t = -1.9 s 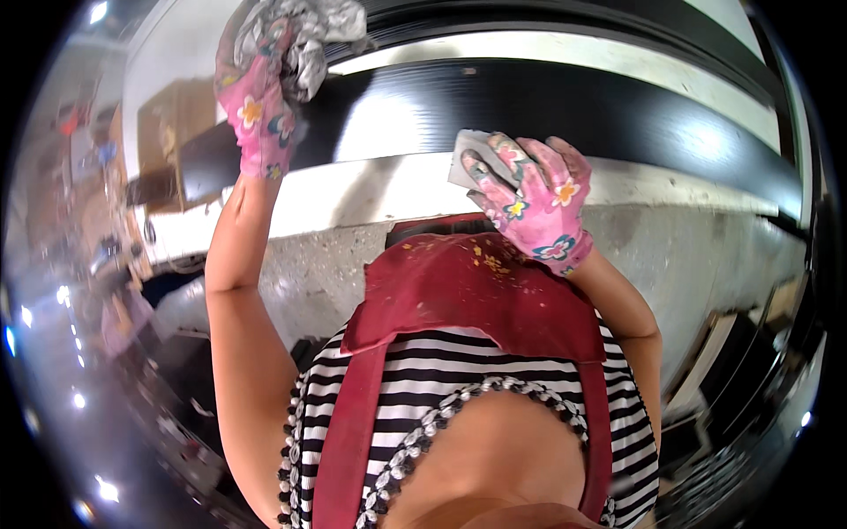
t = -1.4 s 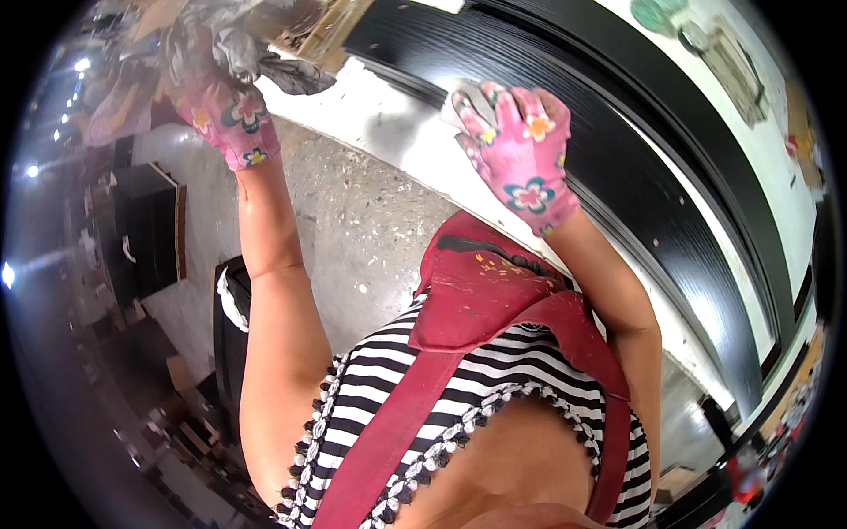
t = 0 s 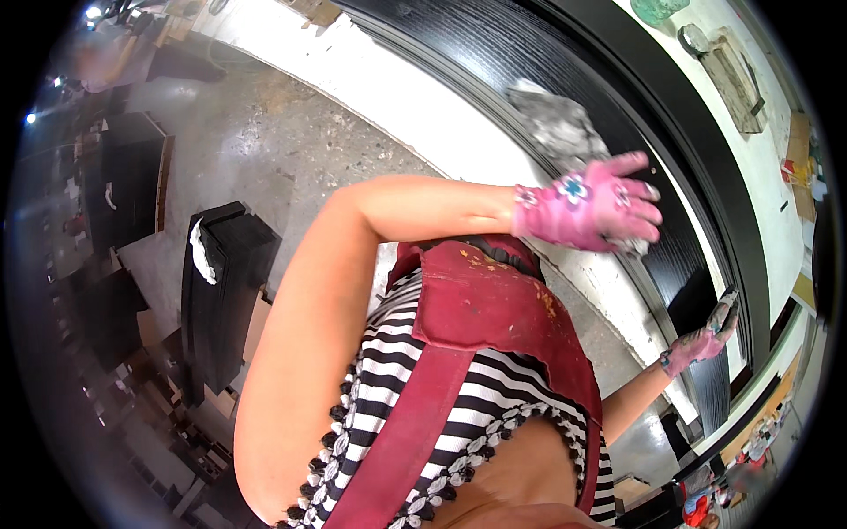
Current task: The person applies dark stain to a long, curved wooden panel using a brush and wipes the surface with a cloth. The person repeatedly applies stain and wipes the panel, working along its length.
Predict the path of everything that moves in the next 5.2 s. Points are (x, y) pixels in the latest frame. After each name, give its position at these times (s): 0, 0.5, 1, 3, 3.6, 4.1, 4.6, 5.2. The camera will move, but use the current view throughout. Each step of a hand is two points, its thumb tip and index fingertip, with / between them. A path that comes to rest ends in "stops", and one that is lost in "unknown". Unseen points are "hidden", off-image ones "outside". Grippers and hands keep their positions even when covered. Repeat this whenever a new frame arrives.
stained grey-white wiping cloth: (562, 130) (421, 33) (395, 5) (686, 225) (727, 269) (662, 242) (738, 366) (712, 435)
small grey sandpaper square: (725, 307) (729, 319) (729, 315) (746, 249) (617, 74) (688, 126) (687, 132) (679, 132)
left hand: (622, 242)/(652, 234) (405, 25)/(408, 0) (393, 5)/outside (704, 288)/(729, 228) (599, 70)/(602, 47) (683, 117)/(672, 123) (680, 130)/(665, 96) (670, 128)/(653, 85)
right hand: (726, 307)/(734, 304) (733, 312)/(737, 310) (731, 308)/(739, 311) (727, 285)/(745, 266) (711, 289)/(721, 280) (632, 213)/(664, 198) (722, 393)/(735, 387) (716, 444)/(715, 444)

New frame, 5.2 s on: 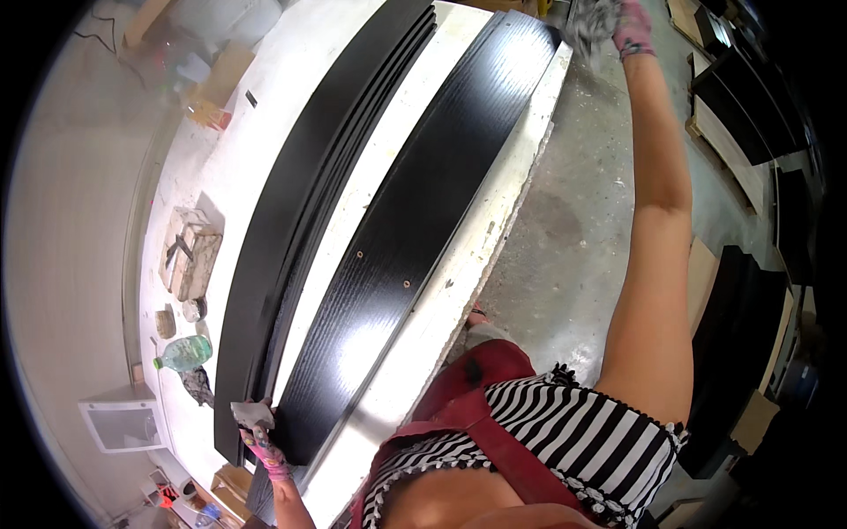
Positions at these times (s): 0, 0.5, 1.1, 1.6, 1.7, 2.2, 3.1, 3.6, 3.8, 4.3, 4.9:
stained grey-white wiping cloth: (592, 22) (469, 62) (456, 160) (289, 476) (311, 470) (309, 387) (294, 444) (247, 469) (274, 466) (263, 472) (231, 405)
small grey sandpaper square: (253, 414) (256, 411) (241, 444) (234, 443) (235, 451) (239, 494) (344, 458) stops
left hand: (254, 427)/(245, 400) (258, 427)/(244, 399) (243, 446)/(238, 432) (236, 446)/(238, 431) (237, 454)/(236, 441) (249, 487)/(236, 480) (325, 495)/(311, 491) (259, 514)/(249, 516) (264, 507)/(249, 505) (263, 483)/(235, 468) (237, 495)/(219, 488)
right hand: (597, 8)/(599, 8) (478, 67)/(471, 50) (444, 155)/(424, 120) (314, 468)/(296, 469) (324, 440)/(295, 437) (311, 381)/(288, 375) (302, 441)/(275, 441) (272, 466)/(246, 473) (285, 461)/(270, 464) (261, 470)/(242, 450) (172, 370)/(155, 366)

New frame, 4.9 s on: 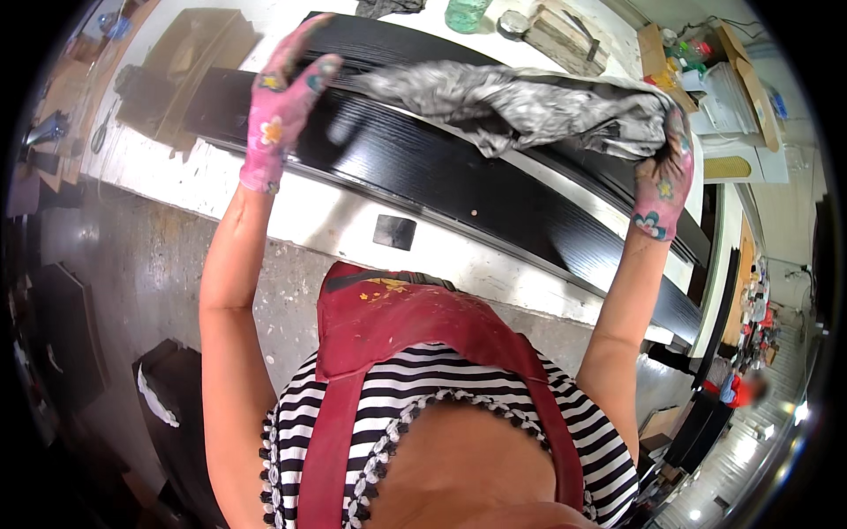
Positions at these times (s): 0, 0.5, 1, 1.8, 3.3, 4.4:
stained grey-white wiping cloth: (529, 108) (526, 79) (440, 29) (533, 74) (446, 77) outside
left hand: (345, 67)/(342, 26) (438, 35)/(455, 6) outside (496, 82)/outside (392, 6)/(441, 9) (376, 116)/(372, 59)
right hand: (654, 118)/(661, 97) (641, 60)/(631, 40) (595, 51)/(614, 12) (583, 26)/(551, 5) (468, 56)/(460, 21) outside

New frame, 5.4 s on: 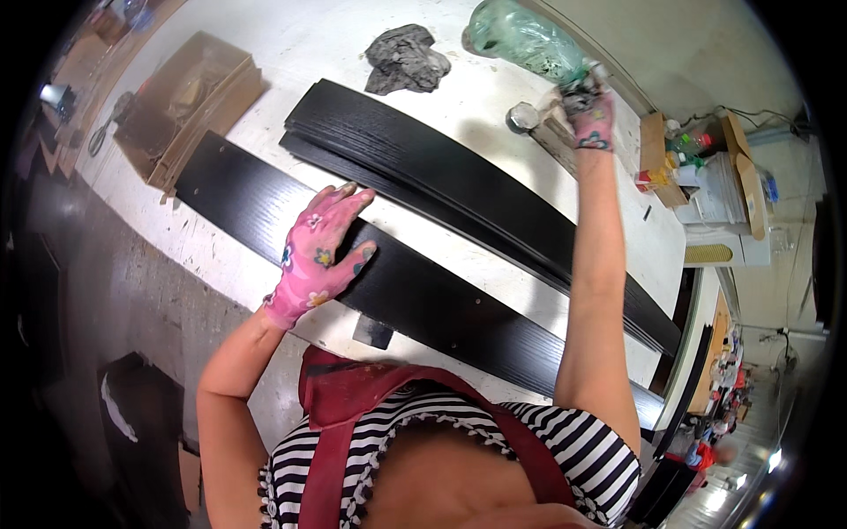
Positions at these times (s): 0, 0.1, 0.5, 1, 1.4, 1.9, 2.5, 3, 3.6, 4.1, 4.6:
stained grey-white wiping cloth: (580, 93) (553, 110) (556, 95) (493, 56) (305, 241) (271, 212) (290, 181) (284, 214) (348, 232) (468, 282) (489, 304)
green plastic bottle: (523, 37) (545, 44) (509, 44) (454, 87) (443, 86) (443, 86) (443, 86) (443, 86) hidden hidden hidden
left hand: (373, 243)/(371, 195) (365, 238)/(364, 190) (186, 147)/(182, 130) (207, 157)/(215, 132) (219, 138)/(224, 120) (227, 130)/(234, 127) (223, 135)/(223, 111) (206, 139)/(200, 108) (188, 141)/(191, 115) (291, 181)/(335, 159) (323, 183)/(359, 153)
right hand: (599, 68)/(591, 57) (573, 94)/(561, 80) (573, 68)/(561, 59) (484, 48)/(489, 30) (327, 241)/(303, 228) (273, 203)/(263, 190) (299, 174)/(282, 157) (302, 209)/(274, 204) (375, 269)/(356, 245) (467, 312)/(477, 281) (497, 317)/(497, 293)

